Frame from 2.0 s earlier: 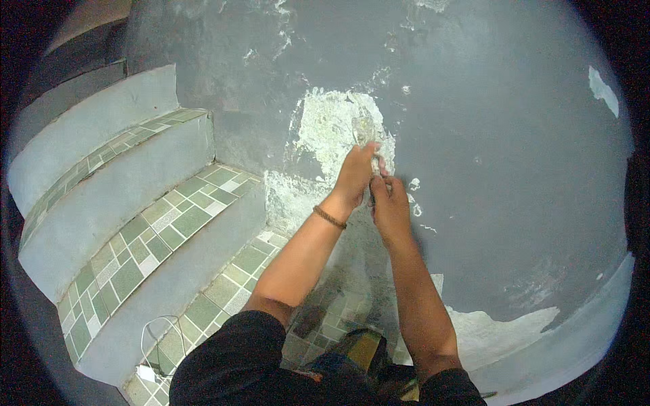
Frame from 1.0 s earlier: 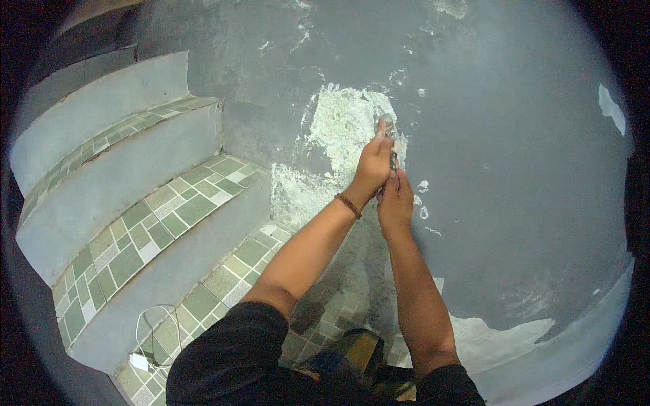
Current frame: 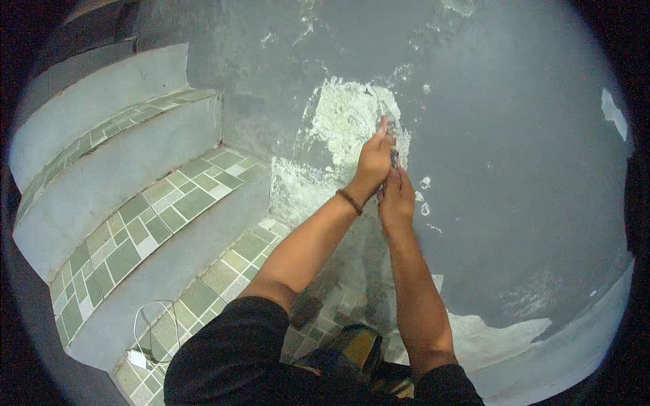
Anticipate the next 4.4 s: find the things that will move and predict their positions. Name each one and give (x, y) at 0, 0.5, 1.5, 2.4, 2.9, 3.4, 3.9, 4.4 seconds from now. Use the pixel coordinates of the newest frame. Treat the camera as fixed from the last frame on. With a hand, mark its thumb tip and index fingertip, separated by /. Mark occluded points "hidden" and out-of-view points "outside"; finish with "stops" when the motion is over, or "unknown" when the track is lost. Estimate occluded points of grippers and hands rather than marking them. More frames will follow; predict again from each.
metal paint scraper with dark handle: (393, 148) (383, 122) (385, 164) (357, 120) (375, 174) (371, 161) (349, 133) (374, 166)
left hand: (390, 138)/(386, 121) (379, 116)/(380, 108) (380, 156)/(378, 135) (353, 111)/(349, 98) (369, 167)/(377, 170) (365, 149)/(375, 161) (342, 121)/(354, 132) (366, 151)/(378, 166)
right hand: (391, 170)/(390, 167) (385, 146)/(377, 148) (383, 185)/(379, 183) (358, 140)/(353, 142) (380, 194)/(378, 187) (372, 182)/(371, 177) (352, 152)/(355, 147) (376, 184)/(380, 175)

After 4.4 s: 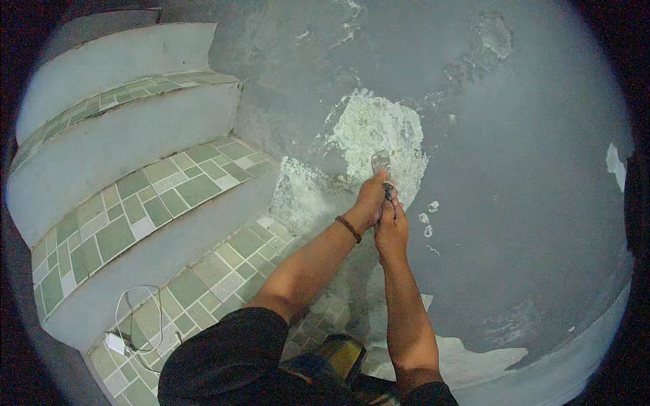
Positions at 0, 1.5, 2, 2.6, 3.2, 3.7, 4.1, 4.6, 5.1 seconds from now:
metal paint scraper with dark handle: (386, 183) (374, 157) (368, 141) (370, 144) (369, 125) (373, 133) (381, 130) (379, 248) (396, 231)
left hand: (380, 166)/(389, 182) (369, 142)/(378, 155) (367, 132)/(373, 141) (371, 131)/(375, 142) (363, 112)/(374, 127) (369, 117)/(377, 130) (378, 116)/(387, 131) (280, 219)/(286, 220) (276, 233)/(281, 237)
right hand: (386, 200)/(389, 191) (371, 174)/(370, 171) (367, 164)/(364, 161) (366, 157)/(366, 153) (365, 147)/(366, 146) (369, 152)/(374, 142) (373, 151)/(370, 148) (376, 270)/(378, 271) (397, 254)/(404, 242)

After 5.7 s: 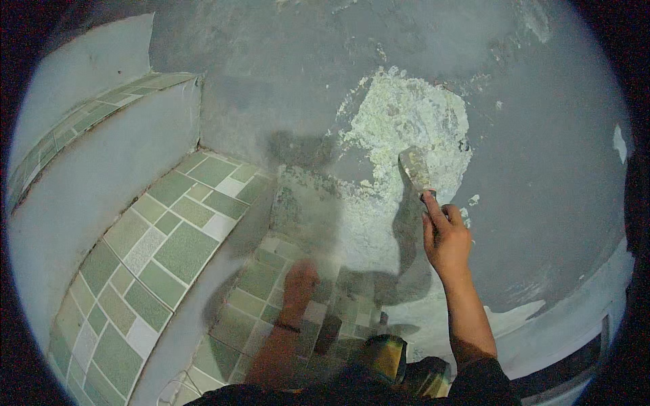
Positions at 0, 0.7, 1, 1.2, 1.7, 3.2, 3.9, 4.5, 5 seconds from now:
metal paint scraper with dark handle: (425, 190) (408, 162) (415, 168) (420, 173) (393, 143) (412, 296) (420, 278) (438, 253) (437, 247)
left hand: (315, 268)/(315, 269) (327, 272)/(331, 274) (328, 273)/(330, 277) (334, 276)/(334, 278) (329, 272)/(331, 277) (403, 302)/(404, 299) (399, 295)/(398, 274) (377, 273)/(366, 242) unknown
right hand: (430, 220)/(428, 192) (420, 195)/(414, 172) (426, 198)/(418, 176) (427, 198)/(420, 176) (407, 173)/(398, 150) (409, 313)/(419, 300) (427, 292)/(426, 281) (451, 266)/(449, 254) (451, 257)/(445, 247)

